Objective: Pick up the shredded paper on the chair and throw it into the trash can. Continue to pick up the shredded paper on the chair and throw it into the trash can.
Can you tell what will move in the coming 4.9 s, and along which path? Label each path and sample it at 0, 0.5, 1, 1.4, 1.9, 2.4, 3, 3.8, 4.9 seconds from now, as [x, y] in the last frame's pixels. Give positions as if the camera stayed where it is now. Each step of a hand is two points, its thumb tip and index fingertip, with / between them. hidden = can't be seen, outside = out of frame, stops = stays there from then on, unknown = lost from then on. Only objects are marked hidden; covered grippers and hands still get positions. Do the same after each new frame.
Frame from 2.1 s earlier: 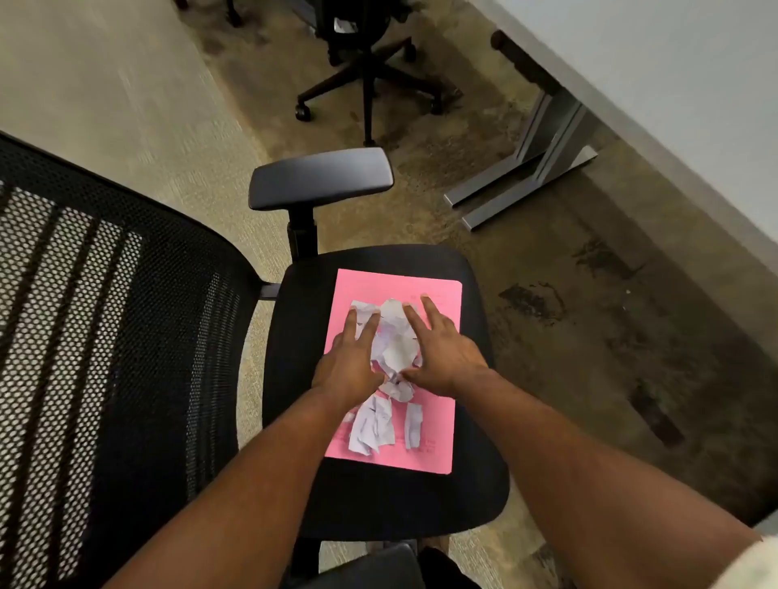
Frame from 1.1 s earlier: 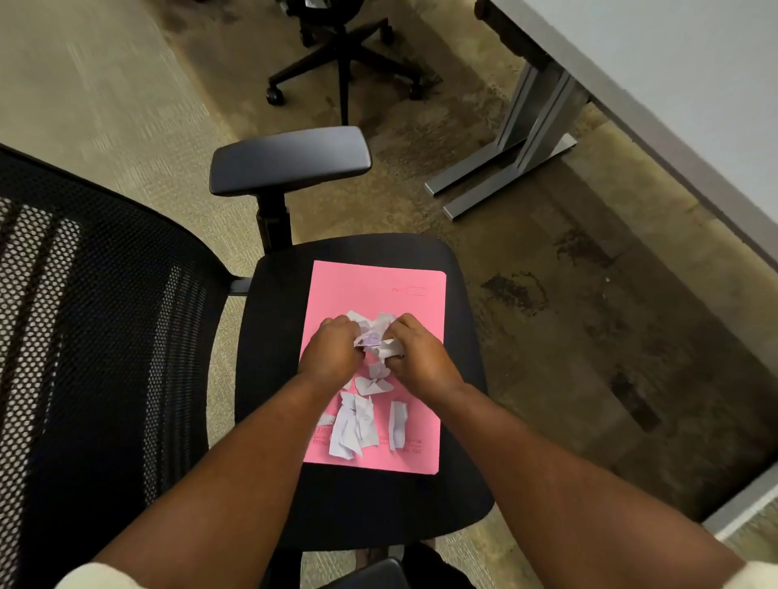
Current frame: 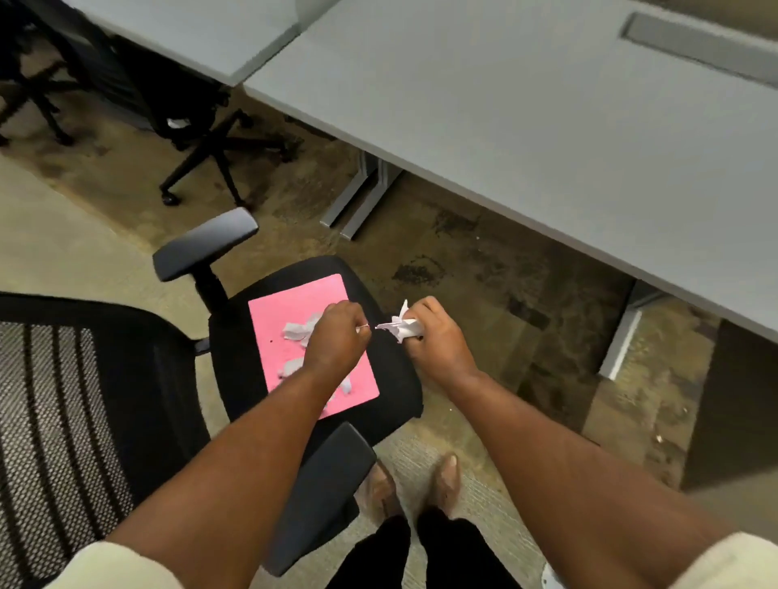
white paper scraps: [400, 324] [518, 366] [592, 445] [596, 483] [564, 484] [549, 474] stops
left hand: [366, 327]/[366, 331] [508, 363]/[506, 366] [607, 441]/[605, 442] [623, 473]/[621, 471] [591, 487]/[597, 469] [615, 473]/[616, 451] [638, 447]/[628, 410] [421, 397]/[404, 358] [302, 394]/[264, 368]
right hand: [410, 336]/[409, 328] [553, 386]/[554, 376] [636, 476]/[644, 465] [631, 505]/[643, 494] [595, 502]/[609, 485] [621, 495]/[640, 482] [675, 482]/[692, 457] [510, 392]/[526, 347] [330, 386]/[330, 344]

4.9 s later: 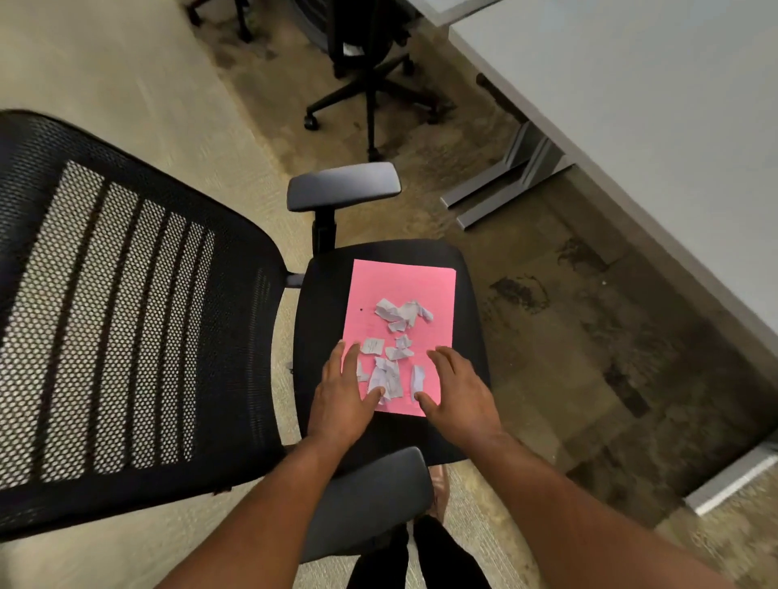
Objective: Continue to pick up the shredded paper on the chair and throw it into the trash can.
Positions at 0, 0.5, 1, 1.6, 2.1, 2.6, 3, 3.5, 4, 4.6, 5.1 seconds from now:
white paper scraps: [385, 376] [386, 374] [386, 373] [389, 366] [451, 374] [602, 476] outside outside outside outside outside
left hand: [381, 389]/[355, 344] [383, 396]/[367, 339] [380, 375]/[380, 369] [370, 366]/[378, 362] [433, 364]/[444, 363] [578, 470]/[594, 473] outside outside outside outside outside
right hand: [413, 396]/[431, 352] [400, 403]/[411, 344] [389, 380]/[388, 373] [432, 374]/[430, 371] [517, 407]/[514, 407] [678, 535]/[679, 534] outside outside outside outside outside

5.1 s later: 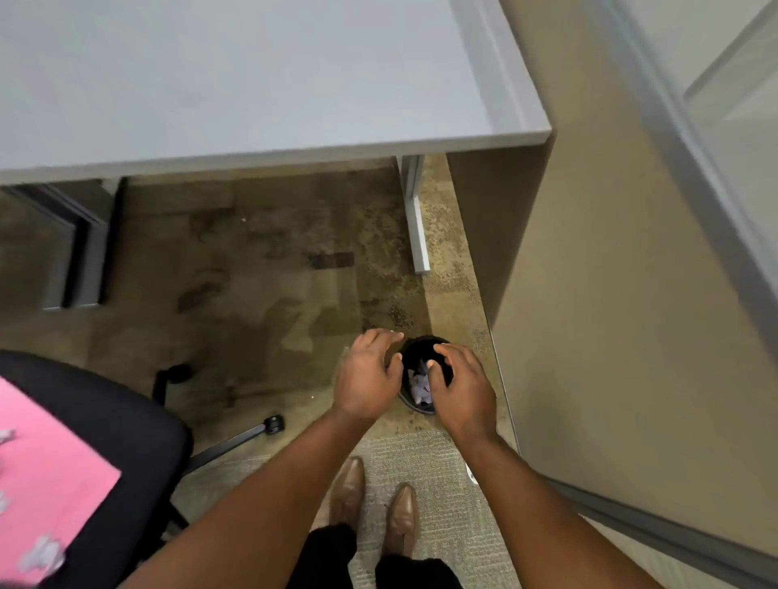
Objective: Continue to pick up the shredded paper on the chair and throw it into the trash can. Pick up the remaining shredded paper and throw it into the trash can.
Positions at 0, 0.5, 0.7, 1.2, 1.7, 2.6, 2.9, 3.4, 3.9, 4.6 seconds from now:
white paper scraps: [5, 437] [5, 437] [5, 437] [5, 437] [5, 437] outside [15, 491] [46, 473] outside [18, 391]
left hand: [393, 355]/[397, 335] [185, 397]/[176, 352] outside outside outside [49, 550]/[40, 537] outside outside outside outside
right hand: [434, 363]/[435, 348] [282, 357]/[281, 313] [123, 383]/[115, 321] outside outside outside outside [29, 471]/[6, 487] [8, 453]/outside outside

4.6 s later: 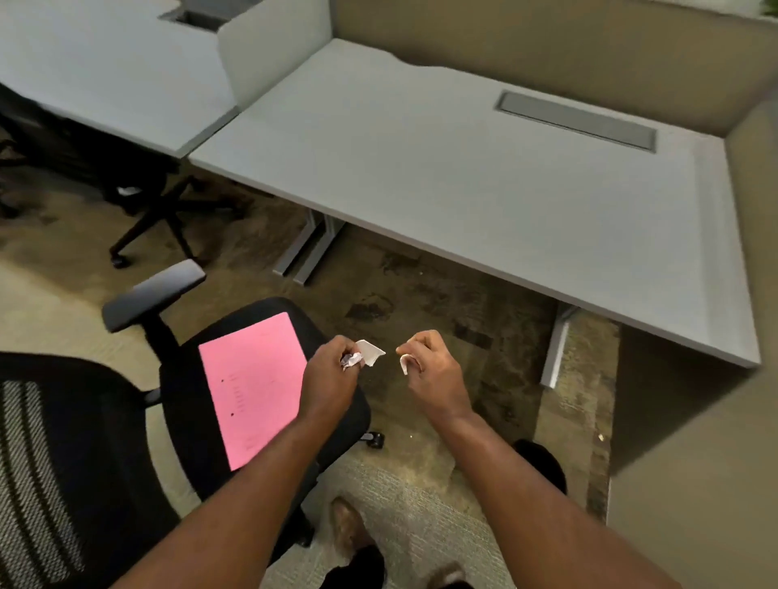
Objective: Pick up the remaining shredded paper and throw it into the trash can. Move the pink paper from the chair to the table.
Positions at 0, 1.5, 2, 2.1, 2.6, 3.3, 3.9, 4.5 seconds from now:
white paper scraps: [367, 355] [559, 479] [540, 487] [524, 488] [524, 488] [524, 488] hidden hidden
left hand: [362, 366]/[364, 362] [562, 479]/[572, 479] [541, 479]/[548, 467] [538, 477]/[546, 464] [555, 451]/[557, 434] [514, 414]/[490, 373] [321, 383]/[292, 359] [221, 379]/[192, 365]
right hand: [414, 360]/[405, 356] [588, 501]/[588, 490] [561, 491]/[564, 482] [563, 491]/[565, 483] [579, 469]/[583, 460] [568, 436]/[585, 403] [416, 369]/[430, 331] [300, 349]/[310, 315]

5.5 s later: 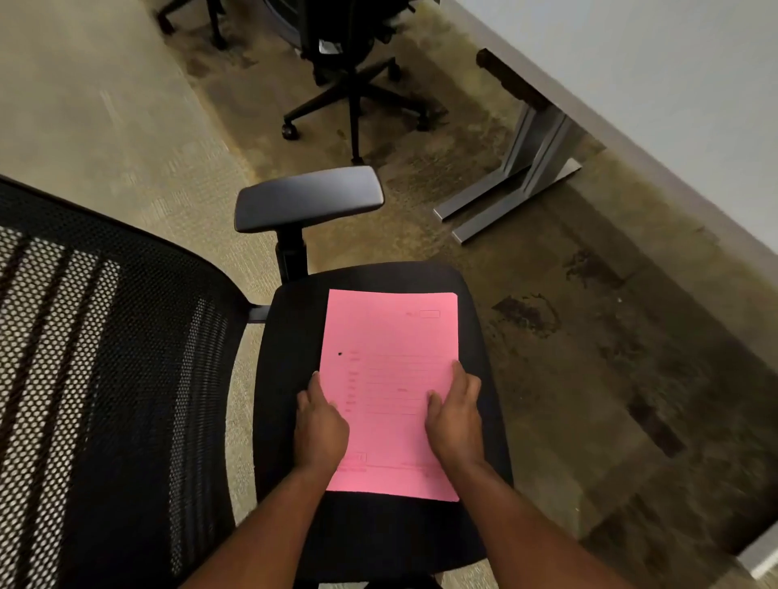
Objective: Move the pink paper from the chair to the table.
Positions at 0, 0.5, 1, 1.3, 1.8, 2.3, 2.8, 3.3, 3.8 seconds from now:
pink paper folder: [390, 391] [416, 352] [567, 248] [758, 180] outside outside outside outside outside
left hand: [329, 408]/[314, 375] [340, 364]/[325, 316] [483, 245]/[468, 168] [747, 149]/[762, 30] outside outside outside outside outside
right hand: [430, 391]/[452, 363] [489, 358]/[521, 321] [775, 259]/outside outside outside outside outside outside outside

